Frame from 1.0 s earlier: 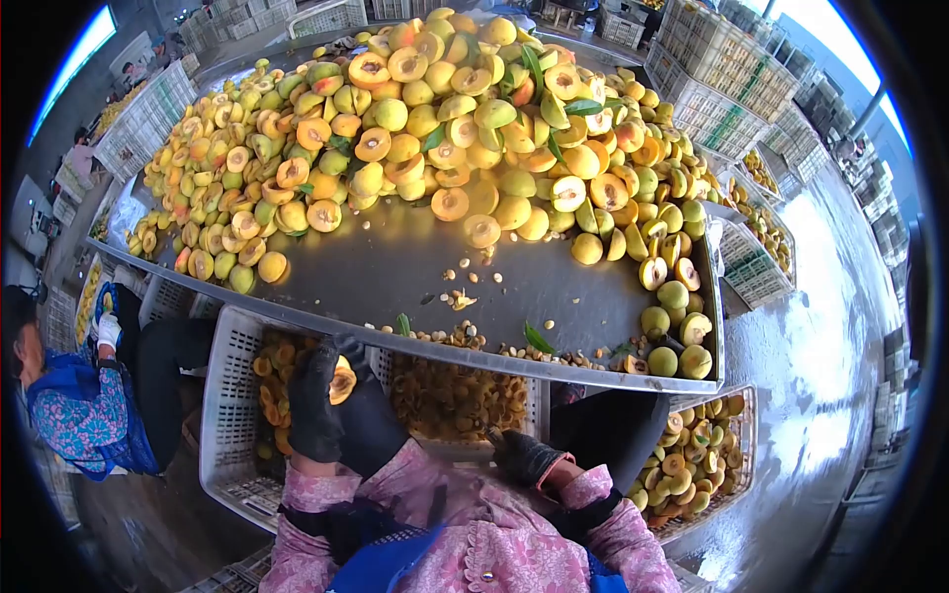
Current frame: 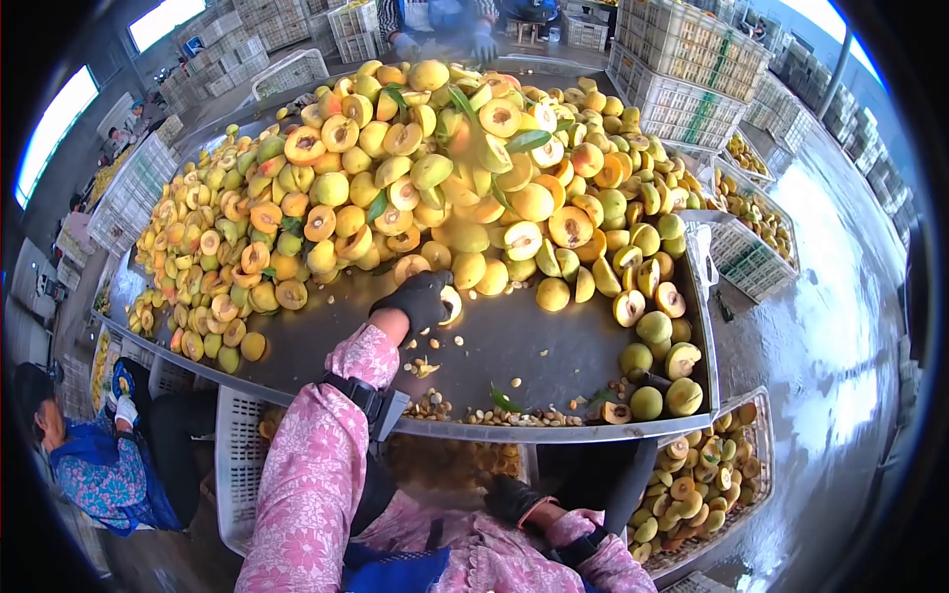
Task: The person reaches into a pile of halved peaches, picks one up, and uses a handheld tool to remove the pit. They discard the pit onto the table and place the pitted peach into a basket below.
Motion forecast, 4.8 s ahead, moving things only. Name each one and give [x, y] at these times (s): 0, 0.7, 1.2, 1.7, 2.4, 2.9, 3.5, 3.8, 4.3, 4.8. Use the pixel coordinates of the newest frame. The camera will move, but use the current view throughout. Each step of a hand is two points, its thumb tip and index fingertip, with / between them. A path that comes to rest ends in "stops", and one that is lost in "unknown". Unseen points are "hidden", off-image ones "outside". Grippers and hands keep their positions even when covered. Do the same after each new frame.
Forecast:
yellow peach half: [448, 304] [429, 446] [424, 481] [432, 482] [425, 487] [419, 486] [419, 468] [275, 468] hidden hidden
yellow peach half: [411, 270] [411, 270] [411, 270] [411, 270] [411, 270] [411, 270] [411, 270] [411, 270] [411, 270] [401, 345]
wooden-handled pitting tool: hidden [478, 470] [459, 484] [458, 475] [445, 490] [434, 497] [425, 491] [448, 485] [463, 478] [478, 471]
left hand: [447, 310]/[449, 284] [437, 438]/[439, 404] [437, 471]/[444, 434] [428, 463]/[443, 440] [437, 484]/[436, 457] [429, 481]/[440, 464] [414, 457]/[425, 437] [274, 447]/[277, 425] [391, 275]/[370, 274] [385, 326]/[414, 319]
right hand: [483, 499]/[477, 478] [488, 522]/[470, 492] [459, 518]/[456, 497] [440, 505]/[439, 463] [452, 521]/[441, 503] [428, 527]/[428, 515] [429, 528]/[413, 516] [457, 518]/[454, 510] [477, 491]/[478, 476] [479, 501]/[470, 485]

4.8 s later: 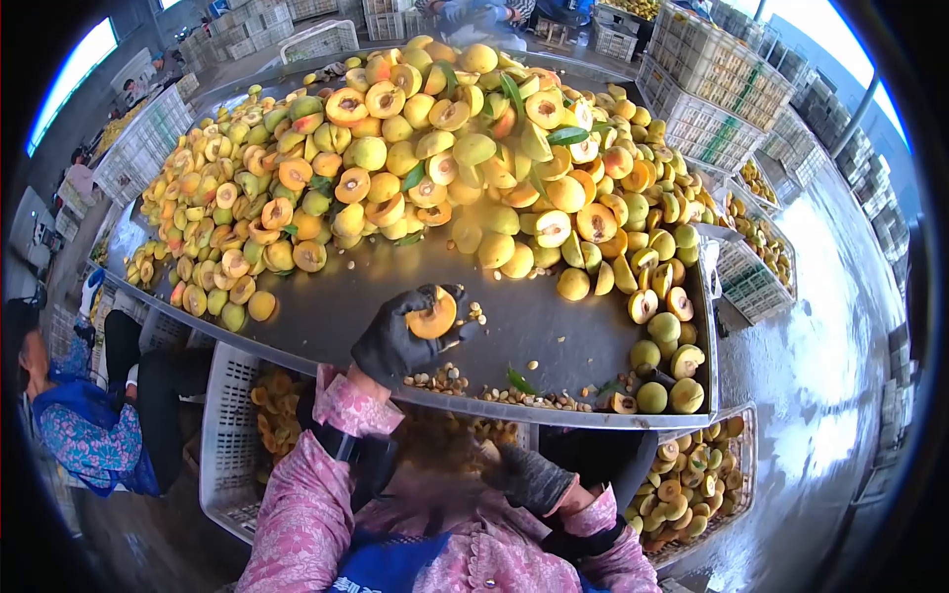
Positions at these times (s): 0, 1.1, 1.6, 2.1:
yellow peach half: [432, 314] [442, 439] [445, 444] [442, 447]
wooden-handled pitting tool: [489, 451] [457, 448] [450, 465] [447, 466]
left hand: [423, 292]/[452, 288] [431, 423]/[448, 409] [443, 441]/[450, 418] [441, 447]/[441, 424]
right hand: [487, 481]/[480, 464] [451, 472]/[437, 453] [451, 498]/[447, 492] [444, 499]/[442, 495]

